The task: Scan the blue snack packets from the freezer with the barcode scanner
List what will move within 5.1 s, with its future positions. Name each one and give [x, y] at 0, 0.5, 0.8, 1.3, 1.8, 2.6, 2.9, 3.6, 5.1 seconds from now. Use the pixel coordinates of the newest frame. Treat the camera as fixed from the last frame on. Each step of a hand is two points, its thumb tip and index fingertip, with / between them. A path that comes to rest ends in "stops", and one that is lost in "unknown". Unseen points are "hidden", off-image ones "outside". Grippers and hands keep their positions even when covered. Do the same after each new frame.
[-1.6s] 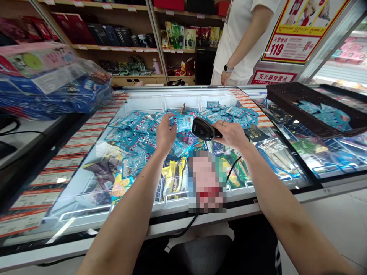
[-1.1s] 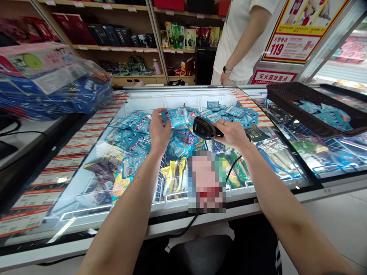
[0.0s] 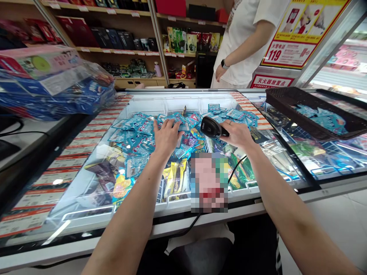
black barcode scanner: [213, 128] [229, 120] [229, 119] [228, 120] [218, 130] [216, 132] stops
blue snack packet: hidden [222, 136] [222, 136] [216, 137] [197, 128] [196, 128] [195, 128] [193, 125] hidden
left hand: [183, 132]/[183, 123] [195, 131]/[195, 127] [213, 133]/[206, 136] [210, 136]/[205, 134] [189, 127]/[186, 123] [190, 127]/[188, 124] [188, 126]/[186, 122] [186, 126]/[185, 120] [192, 134]/[191, 122]
right hand: [221, 135]/[220, 128] [234, 129]/[237, 123] [235, 128]/[238, 122] [234, 129]/[236, 123] [227, 136]/[226, 129] [224, 139]/[223, 131] stops

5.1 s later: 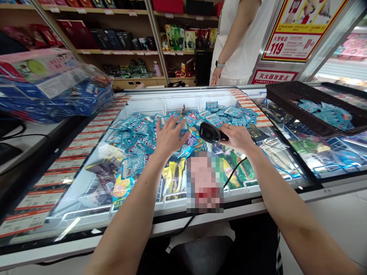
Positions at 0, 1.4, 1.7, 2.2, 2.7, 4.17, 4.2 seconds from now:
black barcode scanner: [212, 133] [230, 119] [227, 121] [228, 119] [229, 119] [209, 134] [209, 134]
blue snack packet: hidden hidden [207, 116] [209, 118] hidden [186, 129] [186, 129]
left hand: [187, 133]/[185, 121] [193, 128]/[194, 123] [208, 121]/[200, 115] [212, 123]/[205, 112] unknown
right hand: [221, 139]/[219, 131] [236, 128]/[237, 120] [234, 129]/[234, 120] [236, 128]/[236, 120] [236, 128]/[237, 121] [219, 140]/[217, 132] [219, 140]/[217, 133]

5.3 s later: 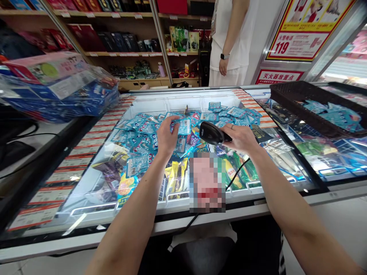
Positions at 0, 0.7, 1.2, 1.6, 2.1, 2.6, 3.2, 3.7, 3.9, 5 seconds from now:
black barcode scanner: [213, 133] [237, 114] [239, 119] [238, 128] [242, 125] [249, 116] [237, 127] [233, 125] [227, 120] [217, 133]
blue snack packet: [182, 126] [173, 129] hidden hidden hidden hidden hidden hidden hidden hidden
blue snack packet: hidden hidden hidden hidden [209, 115] [220, 109] [214, 126] [205, 133] [204, 138] [185, 122]
left hand: [178, 125]/[179, 119] [169, 124]/[169, 118] [176, 127]/[177, 122] [182, 131]/[181, 125] [196, 117]/[194, 111] [223, 105]/[219, 100] [223, 123]/[222, 117] [199, 125]/[200, 121] [206, 133]/[206, 126] [185, 124]/[178, 123]
right hand: [222, 139]/[220, 132] [240, 123]/[245, 116] [248, 127]/[246, 117] [245, 134]/[243, 124] [248, 133]/[249, 125] [254, 126]/[256, 120] [244, 134]/[244, 127] [240, 134]/[240, 127] [235, 130]/[235, 123] [225, 139]/[223, 131]

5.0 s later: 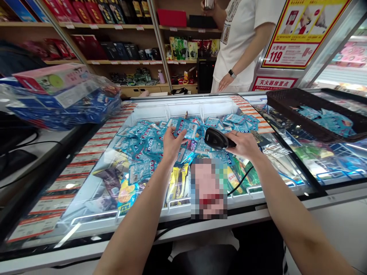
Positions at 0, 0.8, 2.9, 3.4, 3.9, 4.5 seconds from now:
blue snack packet: [187, 130] [187, 132] [170, 123] hidden hidden hidden
left hand: [187, 131]/[180, 130] [189, 135]/[187, 132] [171, 127]/[158, 118] [177, 134]/[171, 122] [184, 139]/[183, 130] [208, 148]/[207, 135]

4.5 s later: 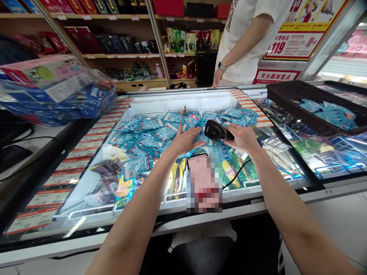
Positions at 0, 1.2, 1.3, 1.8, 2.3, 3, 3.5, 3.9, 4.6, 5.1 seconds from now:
black barcode scanner: [217, 131] [214, 135] [214, 134] [209, 130] [208, 136] [205, 138] [204, 138] [204, 138] [204, 138] [212, 135]
blue snack packet: [201, 141] [177, 132] [175, 132] [176, 133] [179, 131] [180, 131] [180, 131] [180, 131] [181, 131] [155, 125]
left hand: [204, 143]/[203, 129] [171, 128]/[167, 126] [170, 128]/[167, 126] [171, 129]/[170, 128] [172, 131]/[171, 127] [173, 131]/[172, 128] [173, 132]/[172, 128] [173, 132]/[173, 128] [174, 132]/[173, 128] [148, 124]/[140, 119]
right hand: [225, 139]/[225, 131] [223, 141]/[222, 134] [222, 141]/[221, 134] [218, 137]/[217, 129] [216, 142]/[214, 134] [214, 144]/[212, 136] [213, 144]/[212, 137] [213, 145]/[212, 136] [213, 144]/[212, 136] [220, 141]/[219, 134]

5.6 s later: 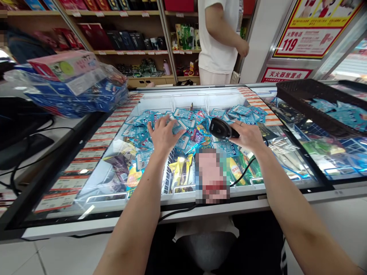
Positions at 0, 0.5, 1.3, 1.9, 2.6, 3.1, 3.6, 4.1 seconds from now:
black barcode scanner: [222, 129] [226, 125] [230, 121] [228, 122] [220, 129] [218, 130] stops
blue snack packet: hidden [224, 147] [224, 144] [196, 122] [192, 121] [195, 123] stops
left hand: [182, 129]/[176, 120] [191, 128]/[191, 124] [225, 147]/[220, 139] [199, 125]/[192, 118] [194, 124]/[188, 118] [193, 125]/[192, 122] stops
right hand: [230, 136]/[230, 129] [233, 134]/[234, 127] [236, 130]/[238, 122] [234, 131]/[236, 123] [228, 136]/[228, 129] [227, 136]/[226, 129] [226, 137]/[226, 130] [224, 138]/[223, 130]

